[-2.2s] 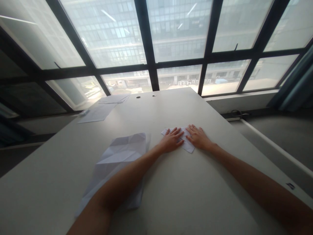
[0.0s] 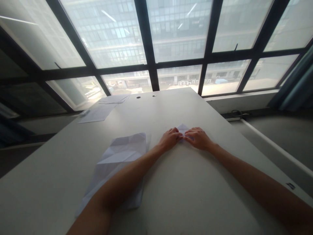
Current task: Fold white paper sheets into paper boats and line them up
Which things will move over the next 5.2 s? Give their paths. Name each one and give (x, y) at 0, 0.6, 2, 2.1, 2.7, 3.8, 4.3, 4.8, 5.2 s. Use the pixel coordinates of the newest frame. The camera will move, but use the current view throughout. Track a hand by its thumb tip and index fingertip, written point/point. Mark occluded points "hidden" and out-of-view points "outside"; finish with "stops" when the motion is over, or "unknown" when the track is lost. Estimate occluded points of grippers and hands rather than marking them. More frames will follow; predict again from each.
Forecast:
left hand: (183, 137)/(183, 136) (173, 133)/(179, 130) (182, 139)/(187, 134) stops
right hand: (185, 137)/(184, 137) (191, 132)/(190, 131) (188, 134)/(185, 134) (188, 134)/(186, 134) (197, 131)/(192, 131) (191, 131)/(191, 130) (191, 131)/(191, 131) stops

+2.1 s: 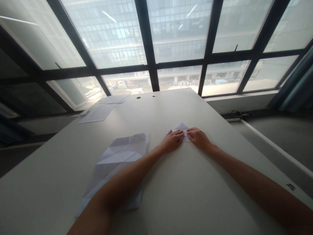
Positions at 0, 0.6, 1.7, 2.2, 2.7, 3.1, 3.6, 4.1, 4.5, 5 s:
left hand: (182, 139)/(187, 134) (182, 140)/(186, 134) (182, 140)/(186, 134) (182, 140)/(186, 134) (182, 140)/(187, 134) (183, 140)/(187, 136) (183, 140)/(188, 137) (183, 140)/(188, 137) (183, 140)/(188, 137) (178, 134)/(179, 128)
right hand: (188, 135)/(186, 135) (197, 132)/(192, 131) (191, 132)/(191, 131) (191, 132)/(191, 131) (189, 134)/(188, 131) (189, 134)/(189, 130) (191, 134)/(192, 131) (190, 135)/(194, 132) (192, 134)/(194, 130) (190, 132)/(189, 127)

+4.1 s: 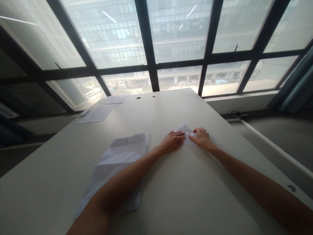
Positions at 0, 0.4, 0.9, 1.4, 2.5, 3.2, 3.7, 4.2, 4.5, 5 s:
white paper folded into a triangle: (186, 136) (187, 137) (185, 136) (184, 132) (183, 131) (182, 131) (182, 131) (183, 131) (184, 131) (186, 133)
left hand: (183, 141)/(188, 137) (183, 141)/(188, 137) (178, 134)/(179, 128) (175, 131)/(175, 127) (175, 131)/(175, 131) (186, 142)/(189, 136) (182, 141)/(184, 132) (181, 140)/(181, 132) (181, 139)/(183, 133) (183, 141)/(186, 136)
right hand: (190, 135)/(194, 133) (192, 134)/(194, 130) (190, 133)/(189, 128) (190, 131)/(188, 130) (193, 130)/(191, 128) (190, 133)/(187, 132) (184, 138)/(186, 130) (189, 134)/(191, 128) (188, 134)/(190, 128) (187, 135)/(194, 132)

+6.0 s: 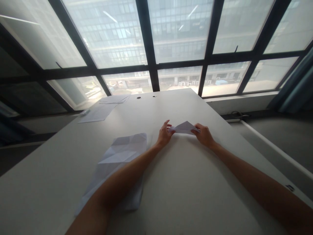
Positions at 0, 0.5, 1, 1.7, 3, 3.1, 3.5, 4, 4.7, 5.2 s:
left hand: (175, 130)/(171, 121) (174, 129)/(173, 129) (175, 131)/(177, 130) (175, 131)/(177, 131) (174, 130)/(174, 130) (173, 130)/(175, 130) (171, 130)/(174, 129) (177, 130)/(177, 128) (176, 131)/(177, 131) (176, 130)/(177, 127)

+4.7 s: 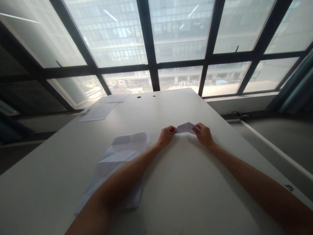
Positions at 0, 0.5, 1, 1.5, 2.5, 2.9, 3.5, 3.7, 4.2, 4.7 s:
white paper folded into a triangle: (186, 128) (186, 127) (186, 128) (186, 128) (184, 123) (183, 124) (182, 122) (183, 122) (184, 122) (185, 125)
right hand: (193, 128)/(194, 129) (193, 127)/(194, 129) (193, 128)/(194, 129) (193, 128)/(194, 129) (200, 122)/(199, 123) (198, 126)/(198, 124) (199, 127)/(195, 123) (198, 123)/(199, 124) stops

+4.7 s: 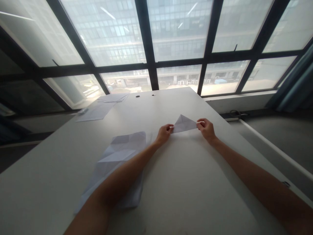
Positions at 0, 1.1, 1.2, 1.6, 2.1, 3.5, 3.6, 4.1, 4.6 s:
white paper folded into a triangle: (184, 124) (182, 132) (182, 132) (181, 132) (181, 133) (182, 133) (182, 133) (184, 129) (188, 130)
left hand: (173, 128)/(174, 127) (180, 139)/(185, 133) (181, 140)/(185, 132) (182, 141)/(184, 132) (182, 141)/(182, 131) (180, 139)/(181, 127) (178, 137)/(180, 126) (180, 131)/(182, 121) (184, 134)/(187, 123)
right hand: (197, 124)/(197, 122) (186, 134)/(185, 130) (187, 134)/(186, 128) (197, 128)/(196, 123) (190, 132)/(188, 125) (191, 130)/(189, 126) (190, 130)/(188, 125) (183, 132)/(184, 131) (185, 131)/(185, 132)

